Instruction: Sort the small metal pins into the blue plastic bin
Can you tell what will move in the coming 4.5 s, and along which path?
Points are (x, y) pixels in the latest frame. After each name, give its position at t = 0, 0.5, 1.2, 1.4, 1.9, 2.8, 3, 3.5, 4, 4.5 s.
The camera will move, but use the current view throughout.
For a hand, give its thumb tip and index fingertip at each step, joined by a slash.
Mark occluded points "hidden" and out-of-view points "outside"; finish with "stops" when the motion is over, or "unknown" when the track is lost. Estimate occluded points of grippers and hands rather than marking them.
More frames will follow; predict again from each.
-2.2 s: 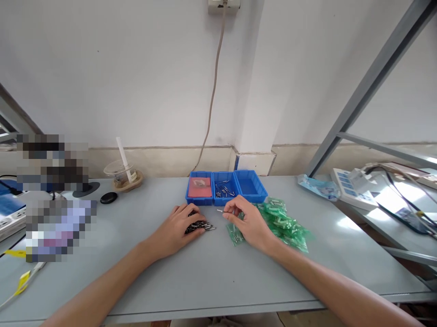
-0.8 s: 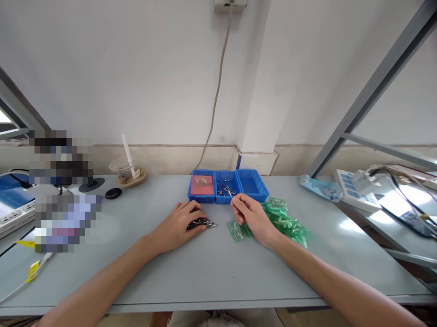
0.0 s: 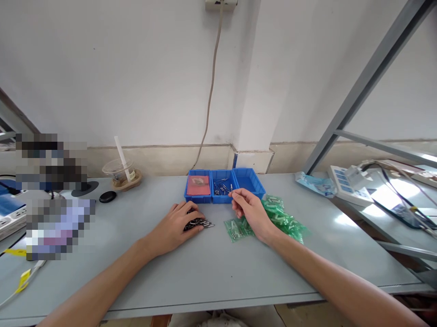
small metal pin: hidden hidden (213, 224) (215, 214) (225, 208) (224, 205) (223, 205) (224, 200) (221, 209) (223, 203)
right hand: (233, 192)/(231, 198) (219, 218)/(220, 215) (219, 221)/(220, 226) (224, 214)/(223, 217) (226, 205)/(227, 209) (225, 208)/(224, 204) (225, 206)/(227, 208) (230, 202)/(226, 206) (224, 210)/(229, 212) (227, 204)/(225, 212)

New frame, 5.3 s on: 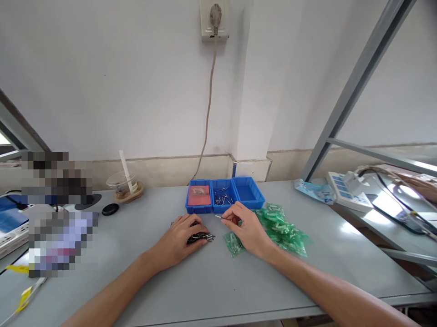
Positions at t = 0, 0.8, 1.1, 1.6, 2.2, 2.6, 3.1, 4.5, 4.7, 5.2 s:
small metal pin: hidden hidden (212, 237) (221, 222) (225, 205) stops
left hand: (206, 240)/(209, 235) (206, 240)/(209, 236) (206, 240)/(208, 237) (205, 241)/(207, 236) (204, 239)/(207, 235) (204, 237)/(208, 235) (203, 233)/(206, 230) (204, 237)/(206, 224) (199, 247)/(202, 222) (190, 267)/(189, 221)
right hand: (224, 219)/(225, 222) (215, 239)/(214, 228) (215, 235)/(218, 239) (226, 217)/(230, 220) (227, 207)/(225, 209) (225, 210)/(224, 208) (228, 208)/(225, 214) (229, 207)/(227, 211) (230, 208)/(227, 211) (228, 210)/(225, 214)

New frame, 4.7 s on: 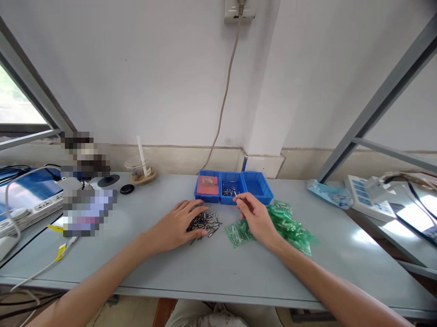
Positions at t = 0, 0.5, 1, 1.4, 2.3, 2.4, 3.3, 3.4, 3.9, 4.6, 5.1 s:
small metal pin: (235, 193) (234, 196) (235, 197) (231, 199) (232, 198) (231, 198) (228, 206) (228, 205) (235, 192) hidden hidden
left hand: (205, 232)/(209, 209) (195, 248)/(197, 207) (212, 238)/(212, 209) (217, 234)/(217, 211) (214, 238)/(215, 211) (214, 241)/(215, 210) (213, 240)/(217, 209) (213, 240)/(217, 208) (214, 239)/(216, 208) (214, 240)/(217, 210) (221, 241)/(222, 210)
right hand: (238, 199)/(235, 202) (236, 201)/(233, 205) (237, 200)/(233, 204) (234, 202)/(234, 203) (235, 200)/(230, 206) (234, 200)/(230, 206) (230, 207)/(234, 209) (230, 206)/(233, 209) (239, 194)/(236, 195) (225, 221)/(228, 224) (227, 219)/(229, 222)

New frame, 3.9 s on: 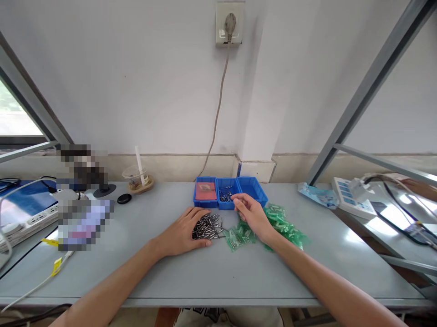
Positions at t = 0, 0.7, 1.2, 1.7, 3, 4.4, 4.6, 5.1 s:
small metal pin: hidden hidden (222, 224) (228, 206) (230, 202) (233, 202) hidden hidden
right hand: (235, 199)/(232, 200) (223, 226)/(225, 228) (225, 224)/(226, 226) (230, 206)/(231, 214) (232, 205)/(234, 209) (235, 199)/(235, 209) (232, 202)/(229, 202) (223, 225)/(223, 226)

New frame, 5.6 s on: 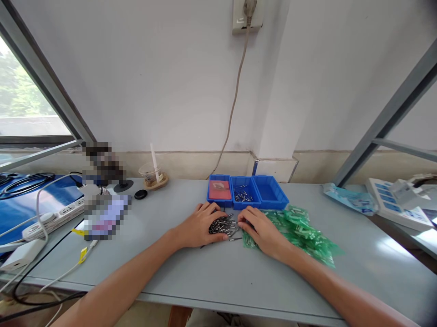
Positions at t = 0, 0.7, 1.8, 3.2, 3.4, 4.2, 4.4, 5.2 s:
small metal pin: (236, 223) (242, 209) (251, 200) (242, 213) stops
small green plastic bag: (249, 239) (249, 239) (249, 239) (249, 239) (249, 239) (241, 232) (243, 231) (254, 230)
left hand: (229, 240)/(229, 218) (227, 231)/(228, 219) (226, 229)/(228, 219) (230, 244)/(235, 220) (236, 258)/(243, 229) (233, 244)/(234, 229) (234, 243)/(235, 229) (233, 243)/(238, 228)
right hand: (241, 221)/(240, 226) (246, 212)/(242, 213) (252, 200)/(250, 209) (246, 212)/(251, 218) (248, 214)/(254, 219) (244, 213)/(245, 218) stops

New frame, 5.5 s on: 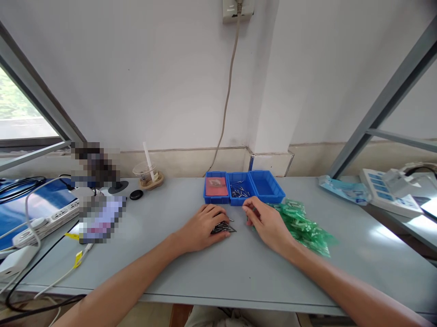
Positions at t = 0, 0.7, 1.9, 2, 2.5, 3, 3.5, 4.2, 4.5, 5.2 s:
small metal pin: (243, 206) (243, 201) (244, 198) (244, 198) (239, 204) (242, 198) (246, 195) hidden hidden hidden
small metal pin: hidden hidden hidden hidden (230, 221) (230, 221) (230, 221) (232, 223) (237, 213) (236, 209)
left hand: (230, 234)/(230, 225) (222, 225)/(223, 223) stops
right hand: (246, 207)/(246, 212) (244, 205)/(244, 206) (248, 202)/(244, 205) (249, 202)/(244, 204) (245, 206)/(243, 208) (245, 203)/(241, 207) (249, 195)/(250, 207) (239, 220)/(238, 224) (245, 206)/(249, 218) (242, 212)/(250, 215)

